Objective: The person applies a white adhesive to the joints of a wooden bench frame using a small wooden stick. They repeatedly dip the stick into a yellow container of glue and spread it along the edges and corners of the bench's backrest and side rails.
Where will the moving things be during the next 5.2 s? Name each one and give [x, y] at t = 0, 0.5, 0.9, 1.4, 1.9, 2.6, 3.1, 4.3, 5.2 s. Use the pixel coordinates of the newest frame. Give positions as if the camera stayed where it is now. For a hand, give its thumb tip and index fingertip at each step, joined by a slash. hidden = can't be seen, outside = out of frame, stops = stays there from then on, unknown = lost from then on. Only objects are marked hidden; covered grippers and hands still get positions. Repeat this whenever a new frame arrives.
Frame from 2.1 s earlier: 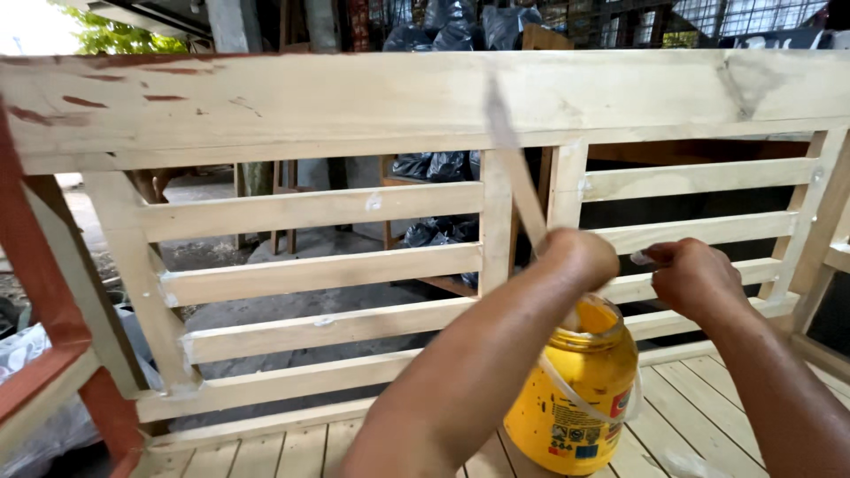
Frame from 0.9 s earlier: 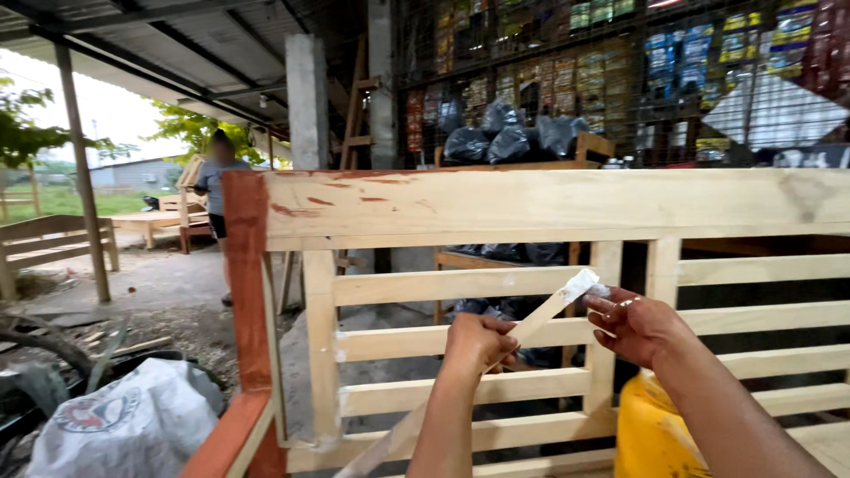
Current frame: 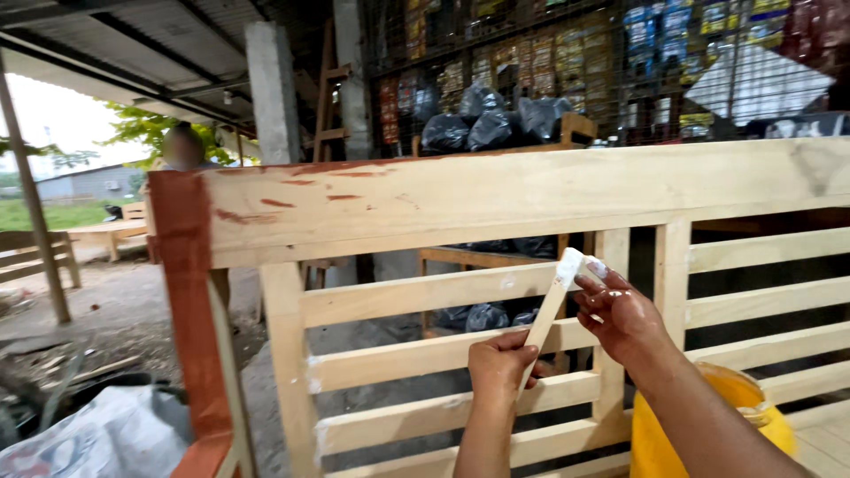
long flat wooden glue stick: [538, 335] [588, 340] [600, 344] [615, 348] [627, 345] [651, 356] [665, 357] [685, 355] [685, 358]
left hand: [543, 337]/[541, 318] [592, 349]/[585, 332] [602, 356]/[597, 339] [619, 360]/[611, 346] [630, 362]/[621, 345] [655, 372]/[644, 354] [670, 372]/[660, 356] [691, 372]/[677, 354] [692, 375]/[676, 359]
right hand: [585, 276]/[577, 243] [654, 296]/[651, 258] [689, 310]/[674, 267] [702, 322]/[686, 273] [731, 310]/[708, 267] [761, 334]/[727, 302] [774, 344]/[741, 307] [809, 315]/[788, 294] [835, 317]/[788, 277]

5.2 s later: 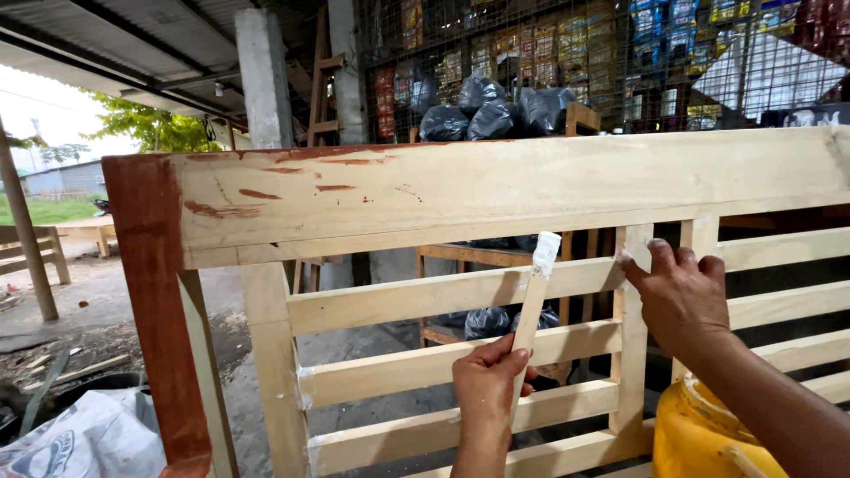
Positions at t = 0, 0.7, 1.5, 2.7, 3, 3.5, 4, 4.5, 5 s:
long flat wooden glue stick: [526, 332] [526, 340] [515, 344] [481, 346] [448, 351] [409, 359] [356, 375] [316, 394] [313, 394]
left hand: [526, 347]/[522, 333] [526, 355]/[524, 339] [515, 360]/[513, 345] [477, 365]/[476, 350] [446, 373]/[443, 359] [404, 381]/[402, 363] [352, 402]/[343, 382] [317, 433]/[306, 416] [314, 433]/[302, 420]
right hand: [657, 288]/[623, 253] [655, 287]/[604, 249] [644, 276]/[616, 247] [535, 351]/[529, 319] [499, 325]/[492, 282] [452, 313]/[444, 272] [384, 329]/[372, 292] [378, 329]/[347, 295] [370, 342]/[357, 303]

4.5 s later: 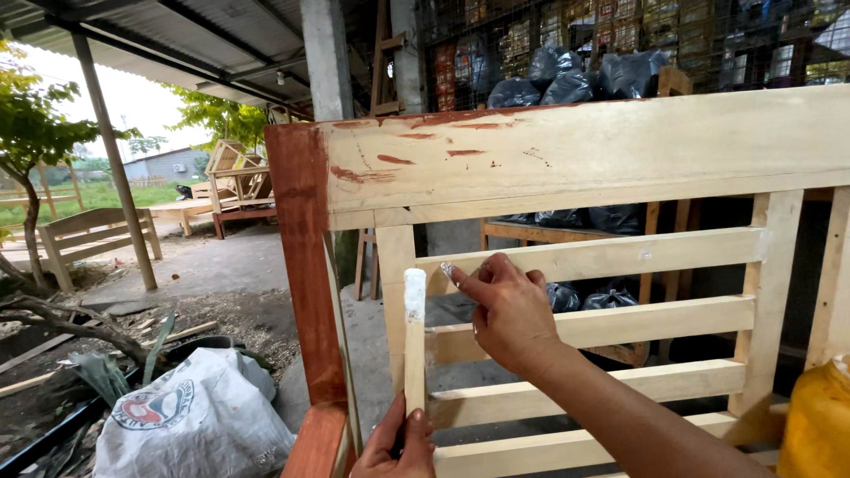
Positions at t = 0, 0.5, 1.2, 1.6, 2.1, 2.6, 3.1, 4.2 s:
long flat wooden glue stick: [414, 372] [411, 371] [418, 369] [426, 362] [437, 354] [473, 323] [487, 310] [497, 287]
left hand: [418, 409]/[405, 392] [415, 410]/[402, 396] [422, 413]/[410, 397] [430, 404]/[417, 388] [442, 396]/[429, 375] [478, 355]/[465, 332] [492, 339]/[491, 316] [504, 341]/[492, 311]
right hand: [484, 311]/[452, 276] [474, 324]/[459, 283] [491, 315]/[453, 280] [491, 307]/[460, 278] [497, 326]/[471, 286] [532, 316]/[517, 271] [530, 293]/[510, 247] [484, 293]/[492, 253]

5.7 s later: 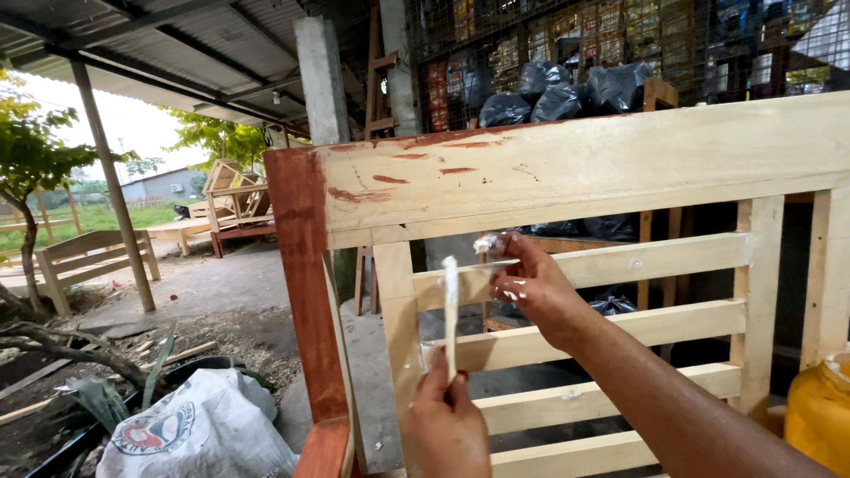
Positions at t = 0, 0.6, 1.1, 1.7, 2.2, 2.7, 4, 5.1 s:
long flat wooden glue stick: [450, 345] [413, 349] [422, 341] [421, 339] [423, 339] [425, 340] [429, 341] [498, 315]
left hand: [456, 378]/[447, 348] [424, 379]/[406, 355] [431, 373]/[417, 345] [433, 367]/[416, 343] [437, 367]/[419, 344] [438, 369]/[419, 346] [442, 368]/[422, 347] [504, 342]/[484, 322]
right hand: [494, 286]/[488, 243] [454, 309]/[444, 264] [453, 312]/[437, 263] [467, 317]/[439, 266] [486, 318]/[441, 273] [481, 316]/[438, 279] [488, 345]/[446, 306] [588, 296]/[580, 240]

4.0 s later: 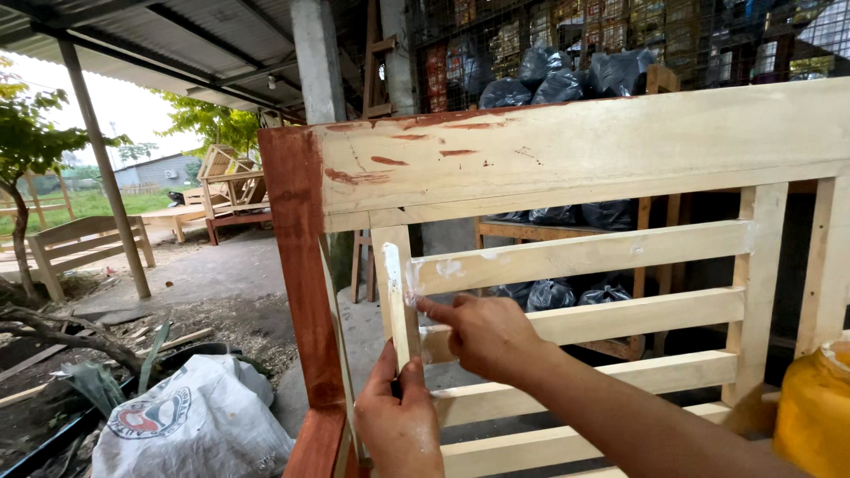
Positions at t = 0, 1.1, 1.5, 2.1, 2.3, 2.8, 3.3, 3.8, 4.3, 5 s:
long flat wooden glue stick: [400, 332] [471, 306] [536, 286] [547, 293] [547, 295] [556, 305] [576, 308] [579, 297] [590, 285] [595, 296]
left hand: [412, 360]/[393, 338] [477, 333]/[458, 313] [536, 319]/[524, 294] [548, 321]/[538, 295] [547, 324]/[536, 298] [556, 332]/[545, 307] [574, 332]/[565, 304] [580, 328]/[569, 303] [590, 319]/[577, 290] [596, 329]/[584, 299]
right hand: [461, 336]/[419, 297] [562, 287]/[555, 229] [672, 270]/[680, 220] [727, 235]/[744, 186] [726, 241]/[744, 186] [715, 249]/[730, 200] [695, 250]/[702, 209] [677, 251]/[676, 213] [667, 263]/[654, 217] [675, 264]/[659, 220]

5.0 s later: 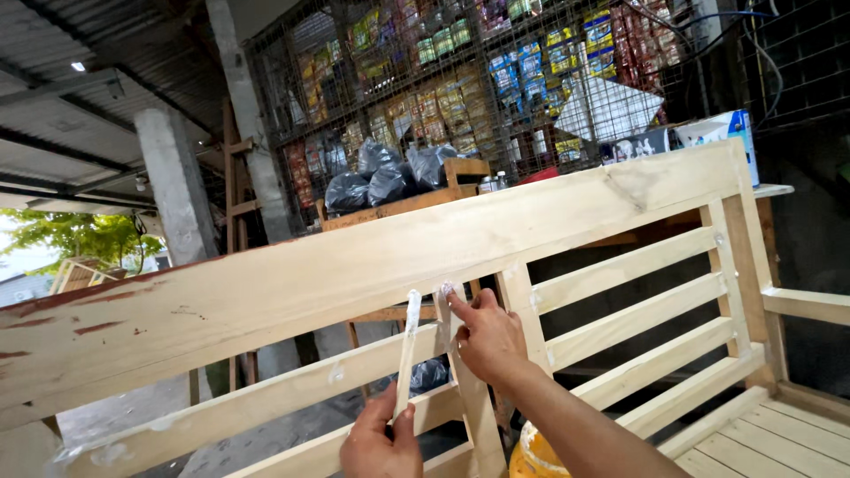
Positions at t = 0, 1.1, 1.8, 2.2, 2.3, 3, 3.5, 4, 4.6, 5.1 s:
long flat wooden glue stick: [404, 376] [430, 357] [419, 325] [423, 321] [425, 319] [414, 324] [413, 322] [410, 326] [410, 332] [490, 372]
left hand: [407, 409]/[395, 382] [431, 390]/[420, 362] [423, 355]/[413, 334] [427, 350]/[415, 333] [429, 348]/[417, 328] [418, 351]/[409, 335] [416, 351]/[407, 333] [411, 355]/[400, 336] [411, 361]/[403, 340] [482, 389]/[485, 390]
right hand: [463, 332]/[446, 296] [464, 333]/[444, 299] [440, 337]/[442, 289] [454, 335]/[455, 289] [452, 334]/[453, 295] [467, 318]/[459, 269] [469, 317]/[451, 270] [459, 310]/[452, 261] [456, 317]/[439, 279] [568, 311]/[553, 285]

